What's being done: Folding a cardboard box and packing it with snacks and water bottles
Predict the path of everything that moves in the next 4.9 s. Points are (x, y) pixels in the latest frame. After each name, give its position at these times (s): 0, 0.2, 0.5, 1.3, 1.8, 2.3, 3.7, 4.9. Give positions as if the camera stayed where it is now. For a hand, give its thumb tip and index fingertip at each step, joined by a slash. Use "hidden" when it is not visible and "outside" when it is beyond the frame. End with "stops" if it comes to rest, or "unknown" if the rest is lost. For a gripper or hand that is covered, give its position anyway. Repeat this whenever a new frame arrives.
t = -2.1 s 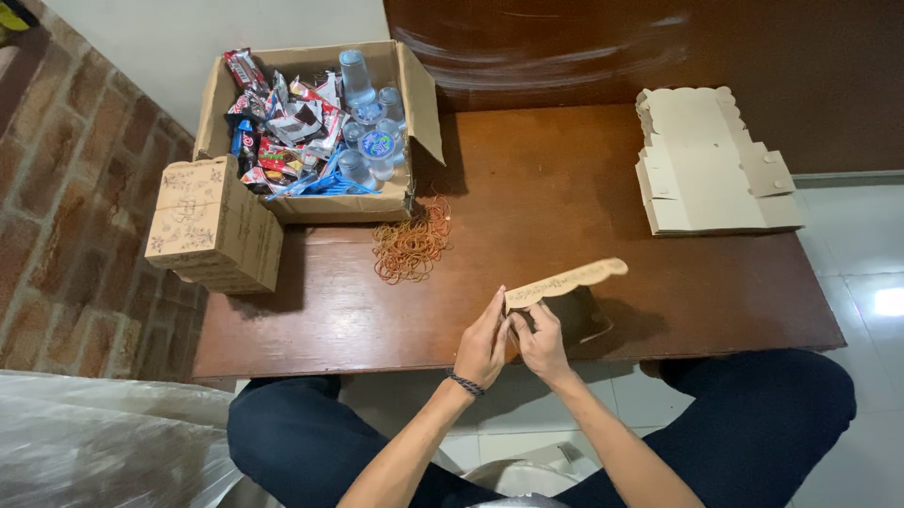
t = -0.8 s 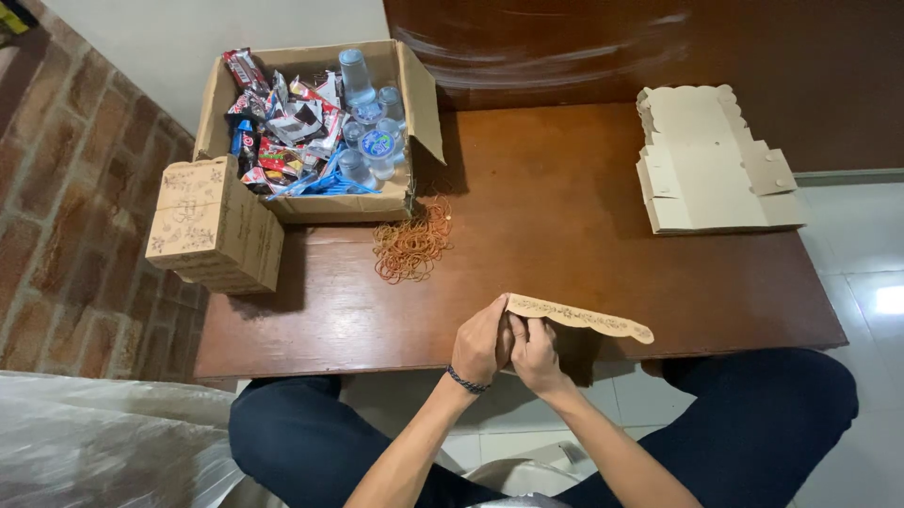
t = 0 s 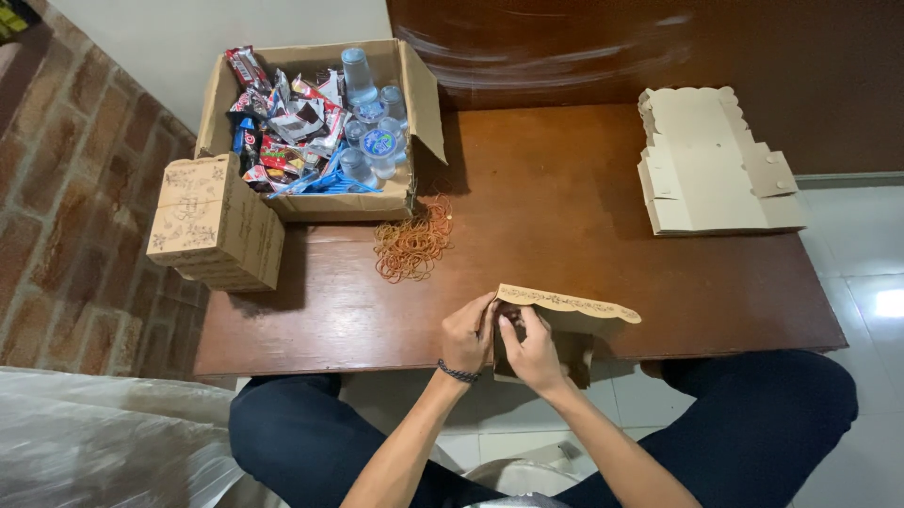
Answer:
small brown cardboard box with scalloped lid: (559, 330) (550, 327) (531, 329) (520, 332) (513, 333) (513, 332) (514, 297) (509, 294)
left hand: (497, 303)/(499, 294) (489, 300)/(490, 292) (482, 295)/(484, 291) (466, 287)/(466, 276) (461, 289)/(462, 289) (455, 287)/(452, 273) (553, 367)/(555, 321) (518, 321)/(493, 300)
right hand: (502, 320)/(502, 314) (501, 326)/(492, 323) (556, 316)/(584, 293) (569, 310)/(558, 294) (562, 311)/(552, 295) (565, 312)/(554, 293) (546, 313)/(546, 307) (534, 314)/(519, 305)

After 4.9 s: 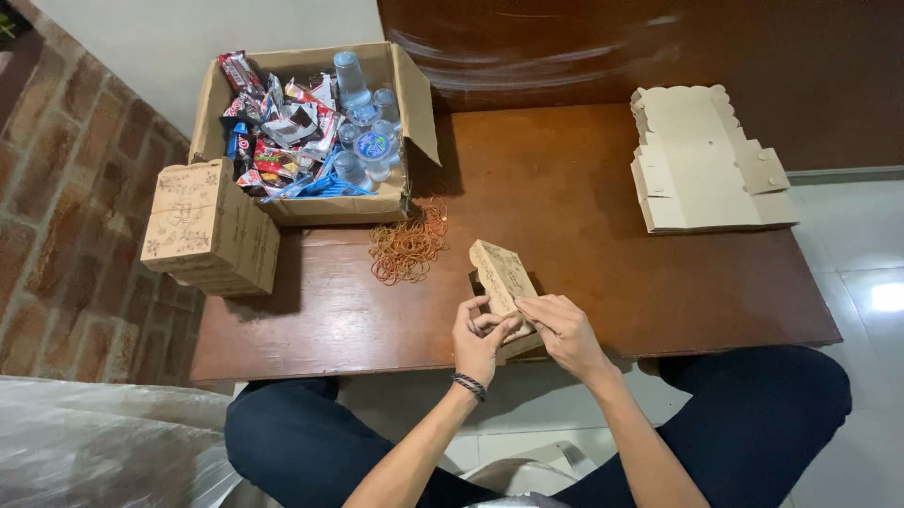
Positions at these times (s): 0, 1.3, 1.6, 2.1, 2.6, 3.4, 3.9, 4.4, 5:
small brown cardboard box with scalloped lid: (504, 294) (473, 294) (474, 293) (469, 295) stops
left hand: (515, 320)/(489, 299) (514, 320)/(515, 316) (515, 321)/(517, 318) (507, 322)/(513, 315) stops

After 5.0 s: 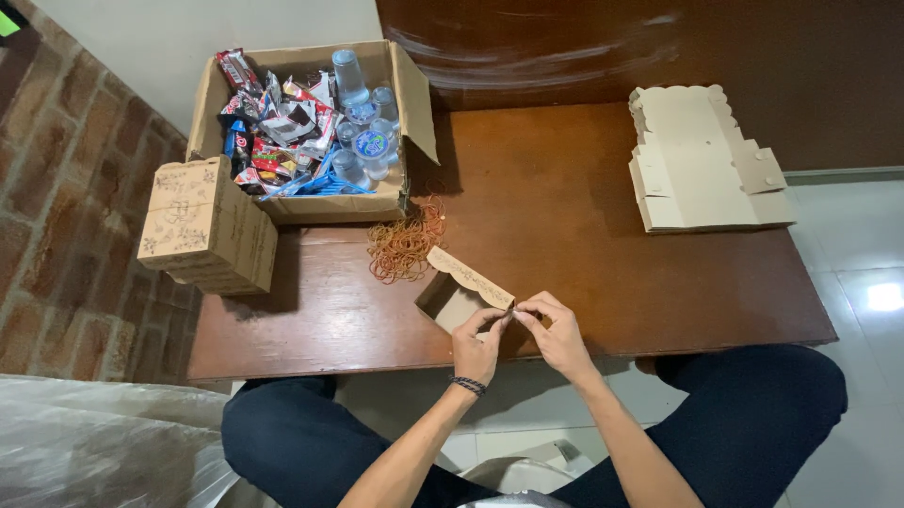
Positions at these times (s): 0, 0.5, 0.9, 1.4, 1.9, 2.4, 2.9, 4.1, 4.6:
small brown cardboard box with scalloped lid: (463, 294) (464, 293) (472, 289) (462, 292) (462, 294) (467, 289) (471, 291) (479, 307) (492, 300)
left hand: (504, 319)/(507, 313) (507, 318)/(513, 309) (504, 316)/(509, 314) (504, 319)/(508, 312) (506, 321)/(512, 308) (500, 319)/(509, 308) (506, 314)/(512, 308) (516, 333)/(520, 303) (520, 341)/(525, 319)
right hand: (516, 313)/(512, 310) (515, 314)/(510, 311) (516, 314)/(509, 315) (512, 313)/(511, 313) (514, 313)/(513, 310) (515, 313)/(512, 310) (514, 315)/(513, 315) (520, 318)/(523, 295) (548, 302)/(544, 284)

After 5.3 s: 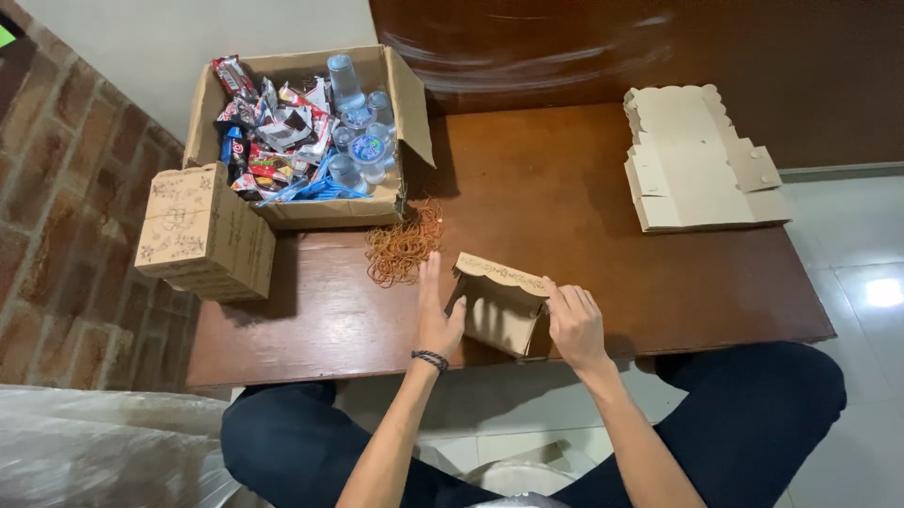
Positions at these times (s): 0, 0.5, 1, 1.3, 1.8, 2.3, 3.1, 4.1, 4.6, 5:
left hand: (461, 300)/(436, 252) (464, 296)/(456, 260) (460, 298)/(469, 275) (462, 301)/(472, 279) (471, 307)/(450, 273) (474, 302)/(461, 283) (480, 318)/(455, 299) (473, 325)/(457, 327) (479, 327)/(461, 319) (477, 331)/(460, 320)
right hand: (551, 299)/(546, 282) (557, 296)/(545, 278) (561, 302)/(552, 274) (568, 300)/(566, 264) (550, 308)/(554, 276) (539, 300)/(537, 289) (540, 289)/(573, 272) (521, 312)/(523, 282) stops

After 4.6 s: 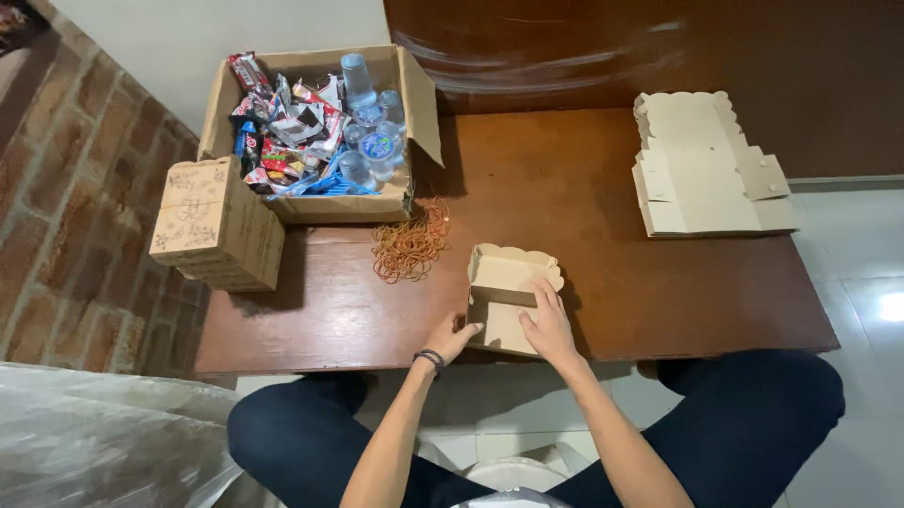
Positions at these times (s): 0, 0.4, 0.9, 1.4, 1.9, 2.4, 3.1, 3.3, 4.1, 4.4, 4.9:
right hand: (518, 313)/(528, 285) (520, 316)/(528, 286) (519, 315)/(529, 287) (521, 317)/(531, 288) (519, 316)/(530, 288) (519, 316)/(531, 288) (523, 315)/(531, 286) (524, 315)/(533, 286) (525, 312)/(532, 282) (516, 309)/(527, 274) (554, 298)/(563, 287)

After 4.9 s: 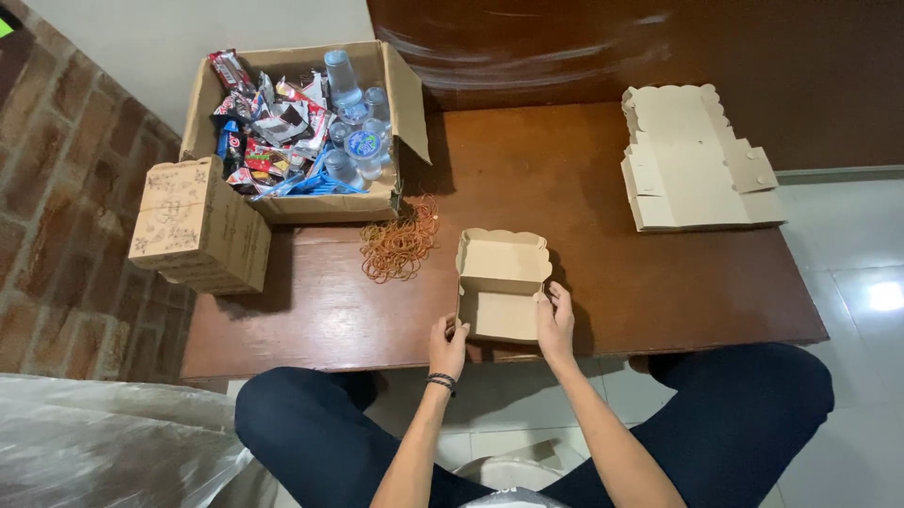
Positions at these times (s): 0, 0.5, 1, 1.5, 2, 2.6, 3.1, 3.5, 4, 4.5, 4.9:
red and silver snack packet: hidden hidden hidden hidden (262, 154) (260, 142) (466, 271) (502, 282) (510, 289) (503, 292) (491, 299)
left hand: (468, 323)/(457, 315) (454, 308)/(441, 305) (361, 237)/(345, 222) (322, 178)/(304, 169) (315, 171)/(276, 166) (337, 182)/(290, 153) (466, 324)/(447, 282) (485, 328)/(483, 289) (458, 310)/(451, 296) (468, 322)/(448, 307) (466, 318)/(451, 310)
right hand: (543, 293)/(552, 282) (567, 285)/(559, 281) (566, 295)/(563, 290) (563, 297)/(562, 289) (565, 301)/(563, 291) (571, 302)/(569, 291) (499, 288)/(525, 259) (512, 285)/(514, 279) (506, 294)/(520, 289) (504, 304)/(512, 292) (496, 307)/(502, 291)

